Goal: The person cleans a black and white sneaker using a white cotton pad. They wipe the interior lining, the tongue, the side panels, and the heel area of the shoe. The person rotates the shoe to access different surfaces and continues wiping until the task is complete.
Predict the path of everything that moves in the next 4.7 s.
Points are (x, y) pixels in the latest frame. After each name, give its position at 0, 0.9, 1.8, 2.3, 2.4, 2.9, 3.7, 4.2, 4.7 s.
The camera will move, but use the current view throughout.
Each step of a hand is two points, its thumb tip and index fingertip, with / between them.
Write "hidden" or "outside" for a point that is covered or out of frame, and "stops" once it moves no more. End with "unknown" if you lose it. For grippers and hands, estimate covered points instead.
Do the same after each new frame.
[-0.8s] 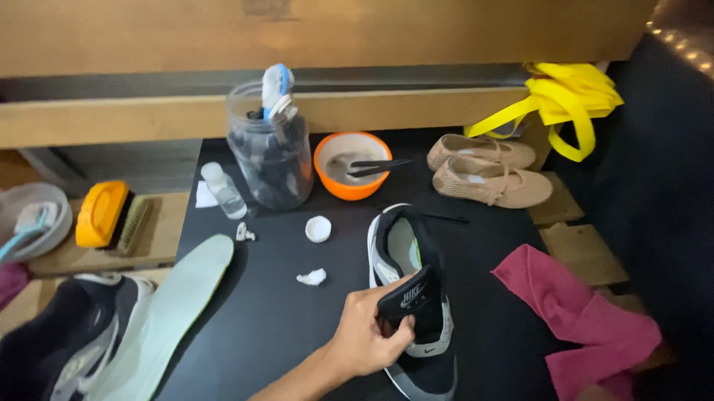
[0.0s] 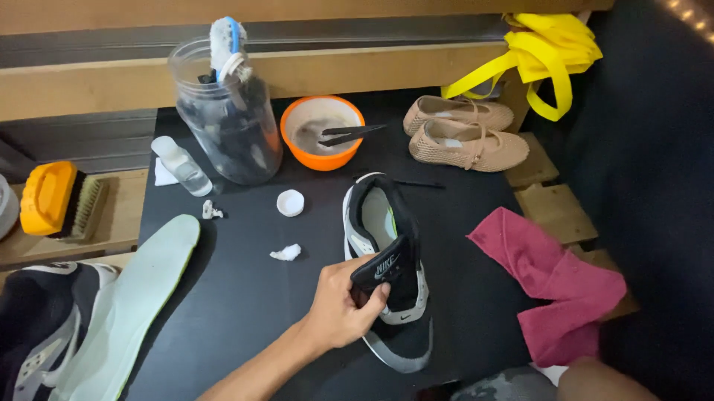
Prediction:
black and white Nike sneaker: (390, 273) (391, 272) (392, 274) (389, 274) (390, 275) (392, 273) (397, 273) (395, 273) (408, 287)
crumpled white cotton pad: (287, 253) (287, 253) (288, 254) (242, 235) stops
left hand: (386, 283)/(373, 294) (389, 284)/(373, 297) (279, 263)/(283, 254) (268, 241)/(260, 222) (309, 262)/(307, 237) (377, 258)/(371, 232) (382, 285)/(380, 238) (381, 291)/(375, 237) outside/(433, 329)

